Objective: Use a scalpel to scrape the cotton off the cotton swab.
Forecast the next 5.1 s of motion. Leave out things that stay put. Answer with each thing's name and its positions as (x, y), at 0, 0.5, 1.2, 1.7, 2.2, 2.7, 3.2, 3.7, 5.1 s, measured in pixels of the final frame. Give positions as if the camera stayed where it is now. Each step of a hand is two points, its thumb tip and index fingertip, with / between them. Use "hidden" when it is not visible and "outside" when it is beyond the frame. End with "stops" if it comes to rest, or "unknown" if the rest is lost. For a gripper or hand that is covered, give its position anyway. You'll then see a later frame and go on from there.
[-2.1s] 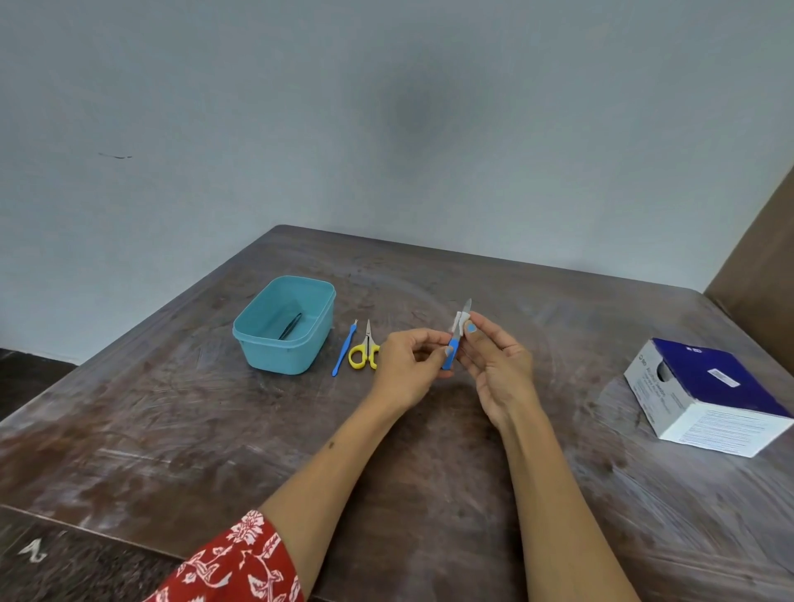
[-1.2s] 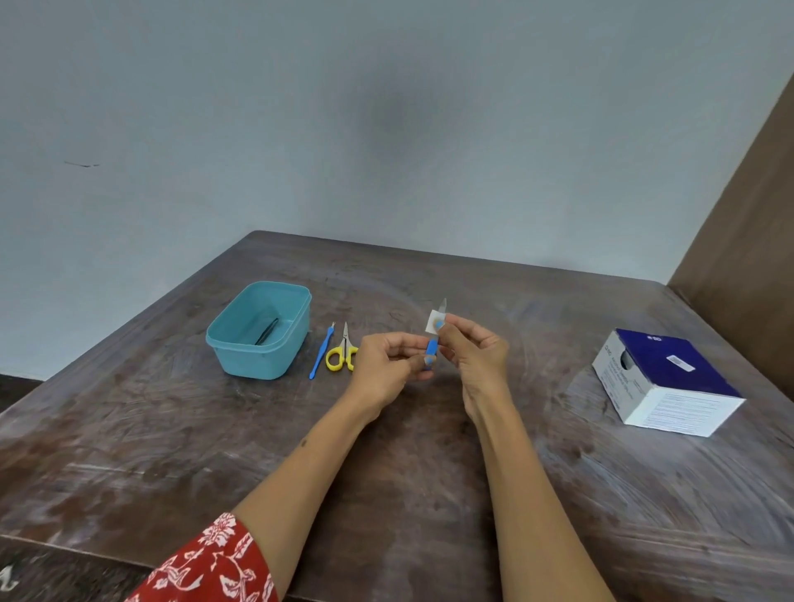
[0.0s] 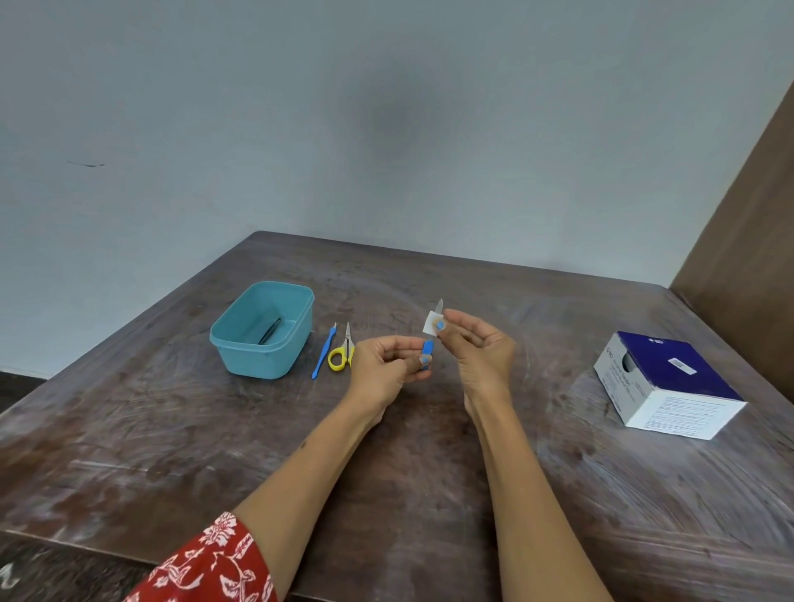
metal nail file with blue handle: (432, 334) (437, 337) (440, 341) (458, 341) (464, 345) (462, 345) (464, 348) (458, 340) (447, 336)
small white cotton swab pad: (433, 323) (463, 317) (438, 332) (456, 339) (461, 338) (459, 334) (463, 337) (452, 348) (440, 364)
left hand: (426, 360)/(430, 346) (430, 365)/(431, 355) (437, 371)/(436, 357) (456, 368)/(455, 358) (459, 375)/(459, 363) (459, 375)/(459, 363) (459, 378)/(460, 366) (454, 372)/(456, 360) (444, 338)/(450, 348)
right hand: (437, 325)/(447, 313) (472, 317)/(476, 305) (448, 335)/(440, 327) (464, 351)/(455, 338) (471, 341)/(462, 335) (471, 339)/(462, 333) (472, 336)/(464, 333) (459, 354)/(452, 346) (446, 369)/(446, 346)

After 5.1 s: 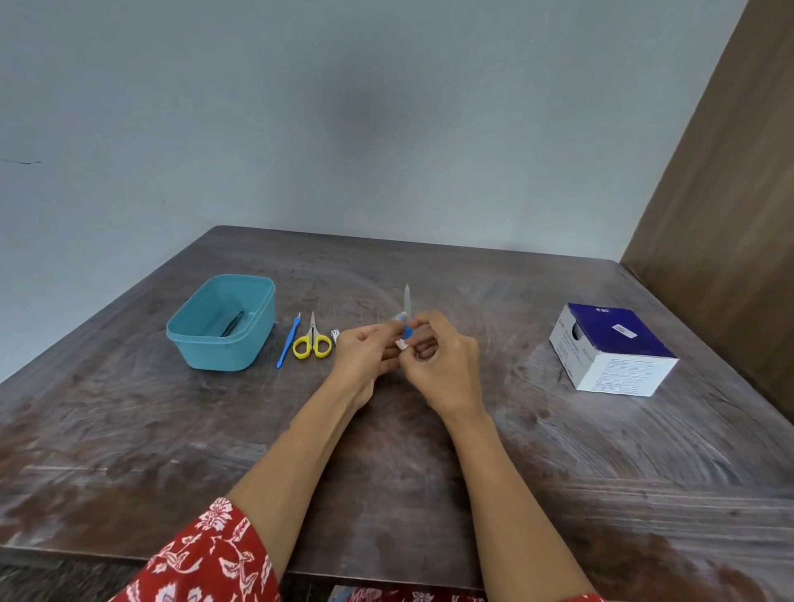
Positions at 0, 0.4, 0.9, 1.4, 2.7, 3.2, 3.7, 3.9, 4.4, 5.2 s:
metal nail file with blue handle: (408, 318) (407, 319) (403, 317) (407, 316) (434, 342) (431, 339) (419, 329) (417, 327) (403, 319) (402, 320)
small white cotton swab pad: (402, 344) (402, 348) (408, 338) (413, 330) (444, 309) (442, 311) (422, 325) (419, 327) (403, 349) (401, 352)
left hand: (405, 319)/(411, 328) (407, 325)/(410, 332) (405, 331)/(408, 331) (406, 328)/(410, 326) (426, 350)/(426, 347) (423, 347)/(424, 347) (412, 338)/(415, 336) (410, 336)/(414, 333) (400, 328)/(404, 324) (396, 327)/(400, 325)
right hand: (408, 349)/(406, 327) (408, 350)/(413, 324) (410, 340)/(425, 322) (412, 337)/(427, 322) (450, 306)/(488, 299) (446, 310)/(483, 304) (425, 324)/(458, 308) (421, 326)/(452, 309) (399, 344)/(426, 325) (397, 348)/(422, 327)

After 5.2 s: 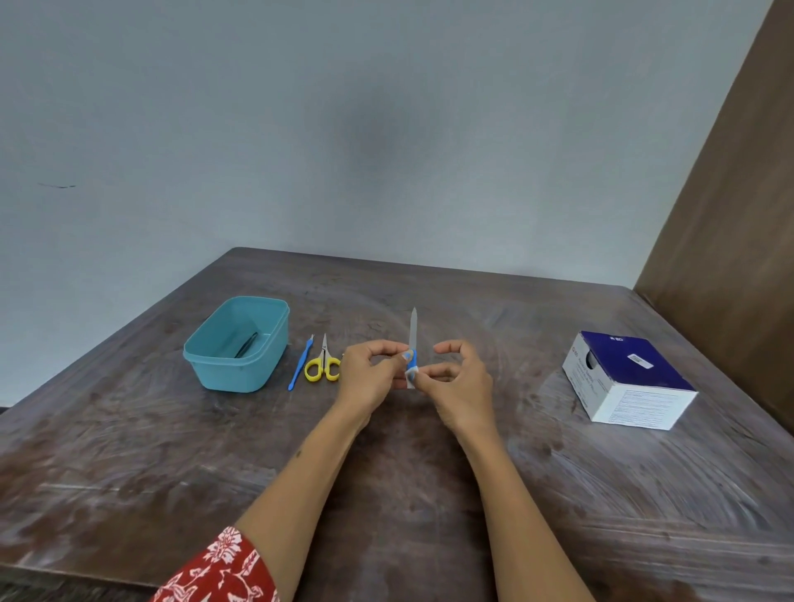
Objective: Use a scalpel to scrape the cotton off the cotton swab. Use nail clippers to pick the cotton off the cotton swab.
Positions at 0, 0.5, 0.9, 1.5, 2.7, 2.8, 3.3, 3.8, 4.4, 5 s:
metal nail file with blue handle: (413, 345) (322, 308) (246, 320) hidden (254, 347) stops
small white cotton swab pad: (412, 377) (408, 377) (406, 378) (407, 376) (438, 347) (440, 347) (435, 349) (428, 354) (423, 351) (424, 347)
silver nail clippers: (348, 364) (348, 364) (348, 364) (348, 364) (414, 349) (414, 349) (418, 351) (417, 348) (421, 352) (424, 357)
left hand: (408, 352)/(412, 350) (318, 301)/(322, 300) (233, 336)/(225, 333) (266, 313)/(265, 318) (416, 359)/(418, 349) (417, 359)/(417, 350) (420, 359)/(419, 349) (419, 359)/(417, 350) (425, 372)/(423, 354) (422, 374)/(408, 354)
right hand: (408, 373)/(433, 353) (406, 373)/(427, 356) (404, 374)/(423, 354) (404, 371)/(422, 352) (442, 349)/(443, 338) (443, 350)/(446, 340) (430, 354)/(435, 345) (435, 353)/(430, 333) (423, 353)/(450, 333) (428, 351)/(457, 332)

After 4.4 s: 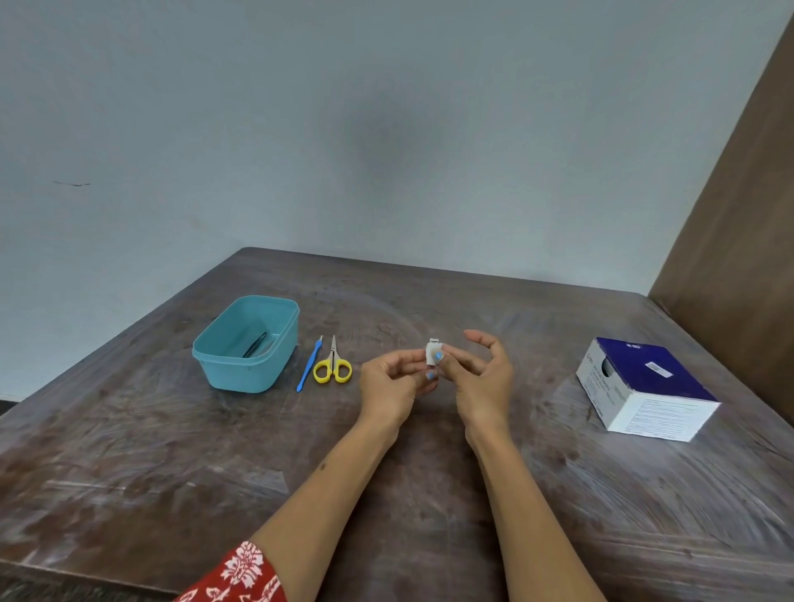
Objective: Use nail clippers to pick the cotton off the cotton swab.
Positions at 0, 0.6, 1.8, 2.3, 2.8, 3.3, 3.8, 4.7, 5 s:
small white cotton swab pad: (434, 354) (435, 350) (432, 355) (429, 364) (422, 373) (439, 355) (424, 360) stops
left hand: (436, 376)/(434, 357) (433, 378)/(419, 357) (418, 350)/(419, 341) stops
right hand: (434, 356)/(462, 336) (440, 354)/(469, 336) (432, 356)/(434, 349) (436, 362)/(430, 354) (422, 367)/(421, 363) (441, 355)/(436, 345) (423, 360)/(425, 352) (418, 366)/(443, 349) (422, 366)/(449, 345)

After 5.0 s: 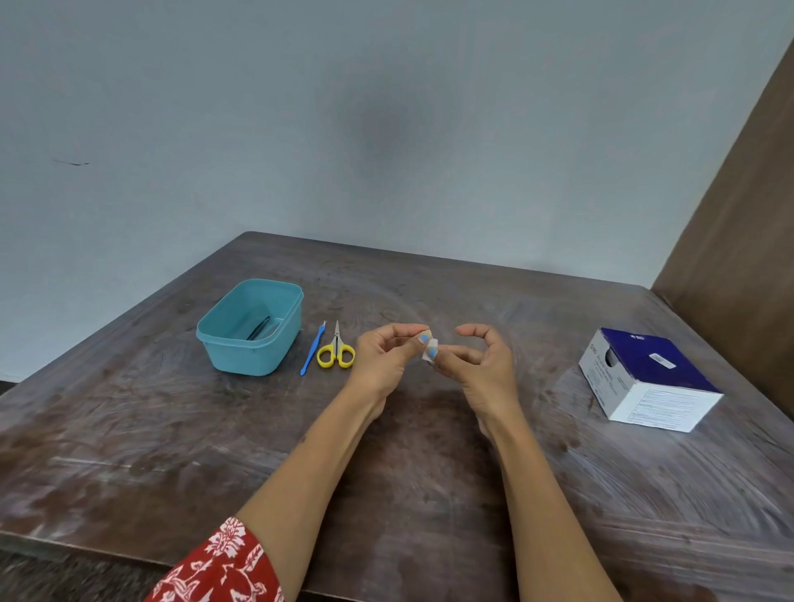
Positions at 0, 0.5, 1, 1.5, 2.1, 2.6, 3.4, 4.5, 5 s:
small white cotton swab pad: (431, 350) (426, 362) (424, 365) (449, 341) (440, 346) (444, 346) (440, 347) (457, 343) (445, 346)
silver nail clippers: (428, 344) (426, 346) (426, 340) (425, 337) (434, 354) (436, 355) (434, 356) (355, 291) hidden
left hand: (425, 336)/(425, 330) (423, 337)/(424, 332) (425, 337)/(425, 332) (420, 336)/(423, 333) (432, 352)/(435, 344) (436, 354)/(437, 347) (433, 356)/(434, 349) (353, 291)/(351, 291) (249, 314)/(249, 309)
right hand: (427, 353)/(454, 332) (424, 361)/(447, 340) (422, 362)/(446, 343) (449, 344)/(470, 334) (437, 346)/(461, 336) (440, 345)/(464, 336) (436, 349)/(458, 334) (463, 344)/(464, 340) (452, 350)/(446, 337)

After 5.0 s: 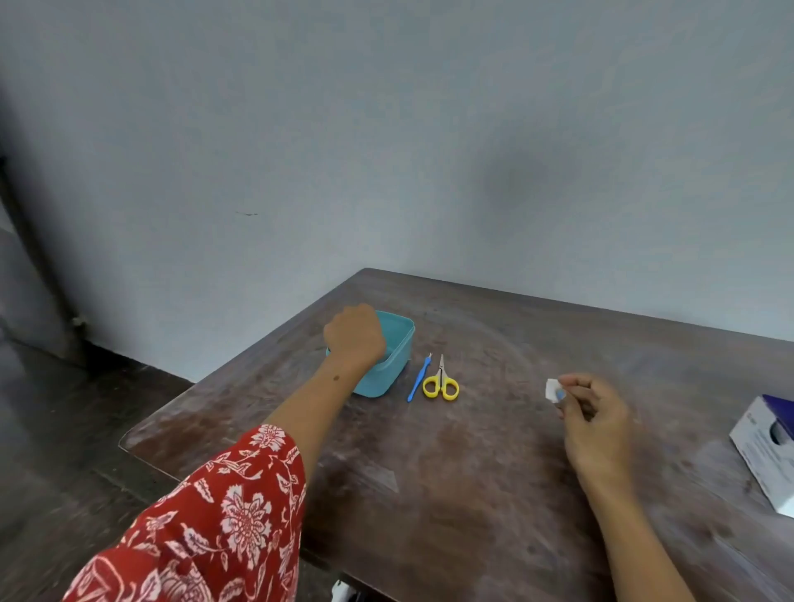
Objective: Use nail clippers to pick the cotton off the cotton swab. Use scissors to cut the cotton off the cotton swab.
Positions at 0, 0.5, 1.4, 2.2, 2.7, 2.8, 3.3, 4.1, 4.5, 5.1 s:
small white cotton swab pad: (555, 391) (554, 388) (548, 388) (578, 382) (587, 385) (588, 384) (578, 379) (584, 380) (589, 377) (576, 379)
small yellow-handled scissors: (442, 380) (442, 380) (490, 394) (577, 395) (583, 404) (582, 403) (582, 401) (578, 412) (579, 415) (579, 402)
left hand: (368, 340)/(368, 336) (393, 318)/(394, 321) (480, 397)/(465, 385) (560, 405)/(555, 394) (570, 416)/(568, 403) (569, 415)/(567, 402) (567, 414)/(567, 401) (562, 424)/(562, 410) (564, 425)/(565, 411) (566, 414)/(566, 401)
right hand: (563, 397)/(557, 382) (565, 394)/(555, 380) (555, 384)/(544, 387) (584, 382)/(583, 372) (612, 379)/(640, 368) (615, 382)/(654, 371) (581, 380)/(629, 370) (586, 379)/(627, 378) (592, 378)/(635, 379) (577, 380)/(615, 374)

